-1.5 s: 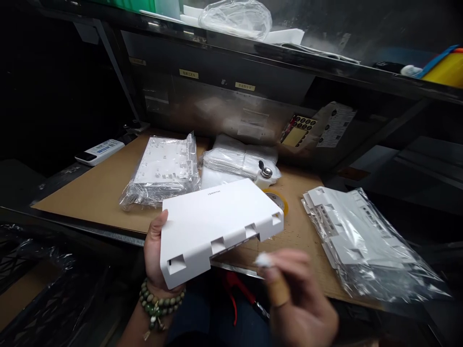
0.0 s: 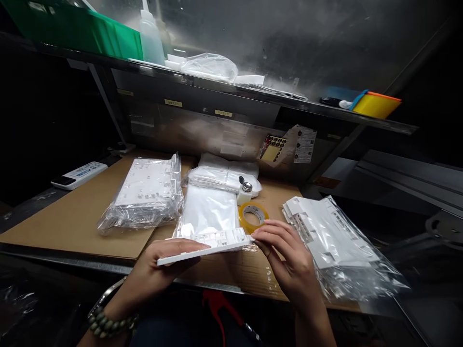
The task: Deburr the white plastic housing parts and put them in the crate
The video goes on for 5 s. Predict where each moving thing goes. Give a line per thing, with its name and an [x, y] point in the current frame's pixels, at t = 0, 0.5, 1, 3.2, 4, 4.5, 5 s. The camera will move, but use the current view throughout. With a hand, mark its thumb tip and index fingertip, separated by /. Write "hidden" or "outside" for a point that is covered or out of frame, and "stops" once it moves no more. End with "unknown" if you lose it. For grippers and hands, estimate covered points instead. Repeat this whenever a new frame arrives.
white plastic housing panel: [206, 247] [227, 233] [204, 239] [198, 266] [200, 267] [196, 264] [239, 295]
small white wiping cloth: [253, 238] [240, 213] [216, 269] [256, 218] [202, 219] [253, 211] [255, 220]
left hand: [203, 256]/[210, 252] [204, 250]/[188, 227] [186, 237]/[199, 225] [167, 274]/[160, 243] [206, 255]/[190, 225] [170, 254]/[163, 229] [203, 259]/[205, 244]
right hand: [261, 243]/[253, 237] [244, 218]/[241, 209] [222, 276]/[208, 278] [269, 223]/[265, 216] [214, 222]/[199, 215] [251, 208]/[256, 211] [285, 282]/[270, 272]

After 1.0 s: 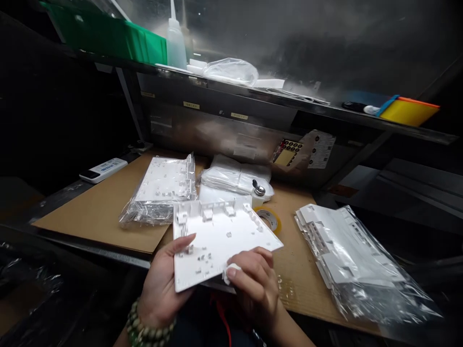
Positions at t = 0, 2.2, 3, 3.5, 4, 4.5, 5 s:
white plastic housing panel: [221, 241] [211, 267] [218, 269] [212, 265] [251, 301] [299, 293] [299, 294]
small white wiping cloth: [231, 273] [271, 223] [219, 221] [265, 216] [267, 225] stops
clear plastic bag: [221, 197] [221, 197] [221, 197] [221, 197] [221, 197] [221, 197] [251, 225]
left hand: [203, 237]/[214, 226] [184, 272]/[174, 240] [224, 258]/[205, 225] [190, 253]/[180, 227] [217, 261]/[218, 245] [223, 239]/[224, 237] [227, 237]/[223, 231]
right hand: [241, 282]/[228, 281] [286, 230]/[282, 223] [235, 226]/[222, 218] [264, 213]/[269, 217] [299, 293]/[282, 281] [351, 314]/[327, 296] [355, 316]/[332, 299]

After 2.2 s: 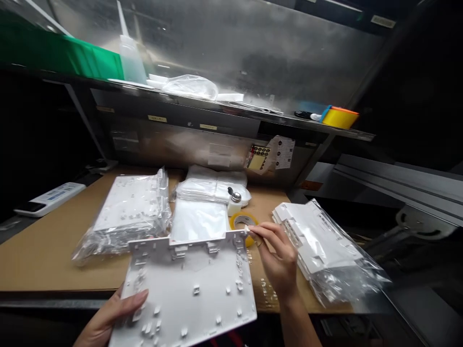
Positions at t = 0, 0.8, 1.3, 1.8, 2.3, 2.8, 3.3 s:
white plastic housing panel: [190, 289] [189, 292] [187, 288] [235, 316] [282, 293] [283, 293] [249, 305]
small white wiping cloth: [247, 229] [191, 238] [245, 222] [247, 230] stops
clear plastic bag: [199, 221] [199, 221] [199, 221] [199, 221] [199, 221] [220, 238] [210, 239]
left hand: [156, 304]/[147, 267] [195, 278]/[179, 245] [157, 282]/[151, 252] [195, 281]/[196, 263] [203, 255]/[205, 252] [207, 252]/[203, 246] [203, 243]/[194, 233]
right hand: [259, 235]/[254, 228] [203, 241]/[186, 238] [242, 220]/[248, 222] [280, 294]/[266, 285] [325, 301]/[307, 289] [328, 303]/[311, 291] [297, 298]/[277, 287]

